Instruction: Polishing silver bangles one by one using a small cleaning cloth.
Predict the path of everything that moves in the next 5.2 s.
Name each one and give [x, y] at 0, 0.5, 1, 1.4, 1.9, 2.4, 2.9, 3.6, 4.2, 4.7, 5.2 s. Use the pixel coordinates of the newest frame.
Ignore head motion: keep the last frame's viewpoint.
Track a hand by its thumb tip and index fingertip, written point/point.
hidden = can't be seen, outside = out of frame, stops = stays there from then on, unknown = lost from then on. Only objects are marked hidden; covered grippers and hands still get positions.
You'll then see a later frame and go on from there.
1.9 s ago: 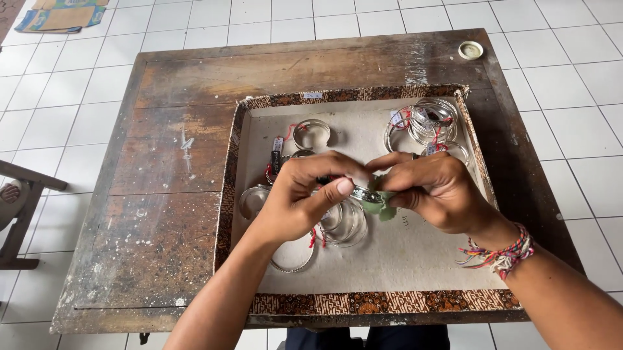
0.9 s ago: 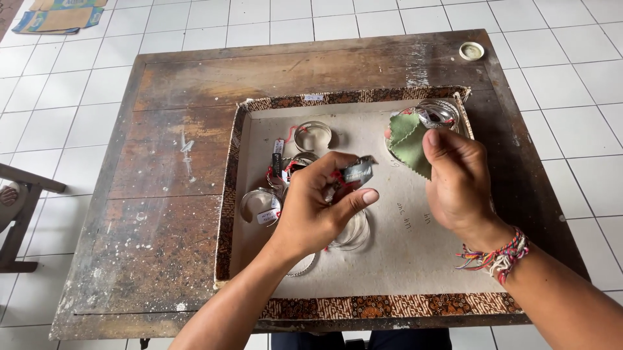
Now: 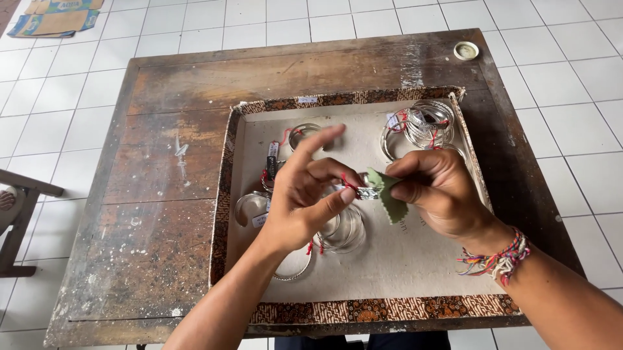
engraved silver cuff bangle: [366, 189] [363, 191] [365, 197] [368, 202] [372, 206] [377, 208] [368, 209] [371, 209] [369, 203] [367, 201] [383, 217]
small green polishing cloth: [387, 194] [383, 208] [385, 220] [389, 210] [394, 213] [401, 217] [387, 217] [392, 216] [384, 200] [385, 205] [378, 193]
left hand: [353, 193]/[340, 130] [365, 208]/[358, 214] [374, 210]/[366, 220] [367, 206]/[360, 218] [366, 207]/[361, 224] [362, 211]/[354, 229] [361, 210]/[355, 225] [358, 209]/[351, 227] [357, 205]/[351, 223] [352, 200]/[345, 220] [382, 217]/[379, 228]
right hand: [393, 191]/[388, 180] [368, 201]/[369, 208] [368, 217]/[381, 224] [387, 206]/[392, 219] [393, 209]/[396, 221] [416, 196]/[393, 218] [391, 212]/[393, 224] [399, 208]/[394, 218] [396, 190]/[387, 200] [391, 215]/[375, 201] [385, 181]/[369, 183]

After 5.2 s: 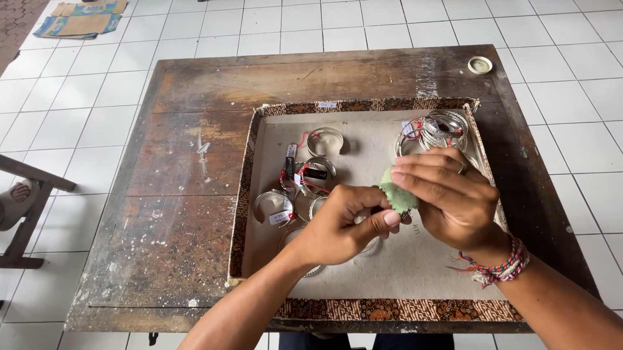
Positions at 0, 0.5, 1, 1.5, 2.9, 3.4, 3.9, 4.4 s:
engraved silver cuff bangle: [401, 216] [395, 200] [389, 186] hidden [408, 224] [404, 222] [400, 221] [396, 219]
small green polishing cloth: [397, 192] [389, 190] [399, 185] [403, 219] [422, 212] [403, 227] [412, 224] [418, 225]
left hand: [400, 216]/[396, 227] [397, 207]/[392, 228] [377, 184]/[378, 206] [386, 210]/[383, 219] [409, 259]/[408, 238] [392, 215]/[386, 224] [397, 225]/[387, 227] [387, 222]/[386, 234]
right hand: [405, 182]/[389, 183] [406, 183]/[394, 180] [390, 193]/[387, 174] [387, 207]/[405, 219] [430, 194]/[413, 211] [396, 222]/[407, 233] [399, 217]/[408, 228] [422, 223]/[421, 228]

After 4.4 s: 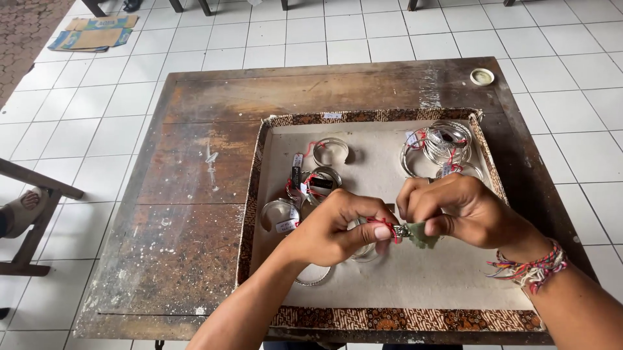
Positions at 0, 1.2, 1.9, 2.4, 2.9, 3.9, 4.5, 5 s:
engraved silver cuff bangle: [399, 227] [385, 206] [387, 206] [381, 204] [395, 202] [409, 200] [423, 211] [424, 214]
small green polishing cloth: [421, 233] [415, 234] [408, 228] [405, 230] [414, 205] [418, 179] [394, 192] [386, 189]
left hand: [390, 231]/[389, 243] [383, 224]/[395, 234] [398, 222]/[387, 233] [396, 220]/[384, 232] [391, 218]/[400, 217] [393, 212]/[402, 215] [411, 232]/[414, 221] [409, 229]/[420, 229]
right hand: [425, 231]/[424, 237] [392, 231]/[422, 233] [397, 220]/[410, 235] [388, 223]/[408, 235] [415, 193]/[408, 199] [425, 174]/[432, 165] [396, 188]/[398, 191] [393, 191]/[403, 208]

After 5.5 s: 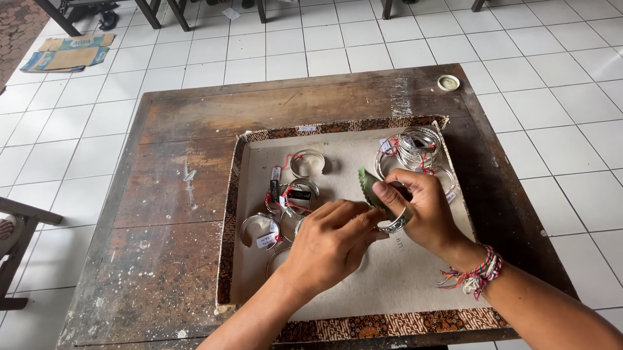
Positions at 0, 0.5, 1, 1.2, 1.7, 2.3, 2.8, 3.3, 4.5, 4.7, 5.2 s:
engraved silver cuff bangle: [395, 213] [394, 220] [398, 221] [400, 220] [397, 218] [400, 219] [402, 221] [398, 225] [390, 217] stops
small green polishing cloth: [371, 189] [371, 200] [374, 200] [377, 193] [379, 195] [379, 196] [377, 199] [382, 198] stops
left hand: [385, 232]/[383, 213] [363, 229]/[383, 224] [363, 227]/[382, 228] [369, 227]/[385, 215] [368, 232]/[387, 219] [392, 248]/[386, 231] [391, 246]/[387, 234] [384, 241]/[386, 236] [374, 235]/[381, 231] [375, 237]/[383, 237] [370, 233]/[382, 231]
right hand: [376, 185]/[387, 202] [367, 200]/[377, 204] [373, 198]/[377, 198] [381, 189]/[388, 201] [382, 189]/[389, 196] [382, 190]/[388, 192] [379, 194]/[386, 195] [385, 193]/[390, 189] [390, 190]/[385, 181] [390, 192]/[391, 182] [391, 190]/[394, 183]

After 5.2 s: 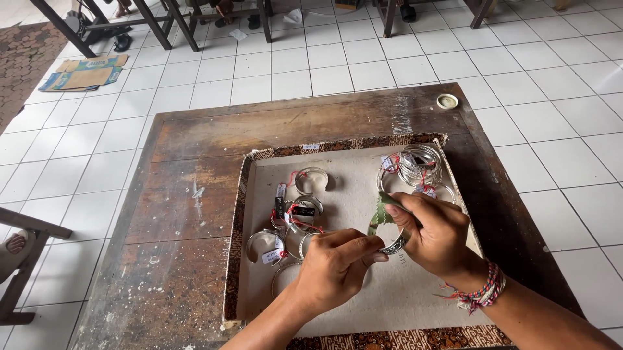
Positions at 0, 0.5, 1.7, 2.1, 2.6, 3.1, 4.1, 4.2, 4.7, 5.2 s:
engraved silver cuff bangle: [390, 233] [393, 235] [390, 231] [389, 231] [391, 236] [392, 236] [385, 231] [385, 231] [361, 205] [365, 211]
small green polishing cloth: [385, 209] [378, 214] [383, 210] [381, 209] [379, 213] [380, 213] [377, 210] [374, 209] [387, 222] [391, 183]
left hand: [372, 247]/[383, 246] [381, 250]/[383, 245] [382, 250]/[382, 246] [383, 250]/[381, 244] [375, 247]/[382, 245] [384, 254]/[383, 250] [375, 245]/[373, 244] [373, 243]/[376, 238] [368, 224]/[363, 227] [368, 229]/[362, 232]
right hand: [391, 205]/[394, 199] [372, 214]/[376, 218] [385, 205]/[390, 200] [384, 204]/[390, 199] [375, 211]/[385, 218] [378, 210]/[381, 213] [374, 208]/[383, 203] [366, 215]/[376, 222] [391, 214]/[395, 210] [410, 178]/[403, 176]

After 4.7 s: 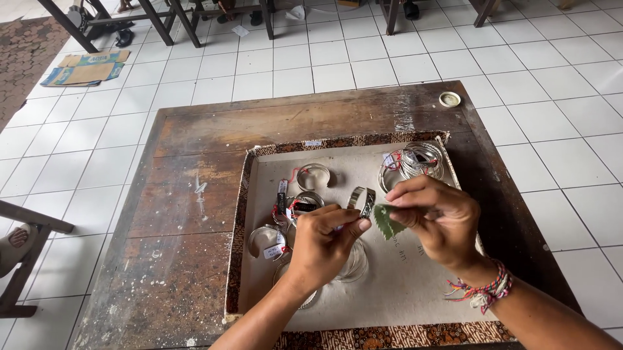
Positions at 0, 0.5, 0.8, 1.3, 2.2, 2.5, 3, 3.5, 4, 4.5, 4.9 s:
engraved silver cuff bangle: [362, 202] [366, 209] [366, 213] [371, 212] [373, 222] stops
small green polishing cloth: [387, 220] [392, 181] [388, 180] [379, 192] [371, 202] [370, 199] [371, 202] stops
right hand: [392, 212]/[396, 208] [411, 176]/[405, 174] [409, 178]/[401, 177] [398, 190]/[385, 198] [385, 197]/[379, 197] [384, 194]/[377, 190] [385, 198]/[376, 195] [388, 200]/[376, 194] stops

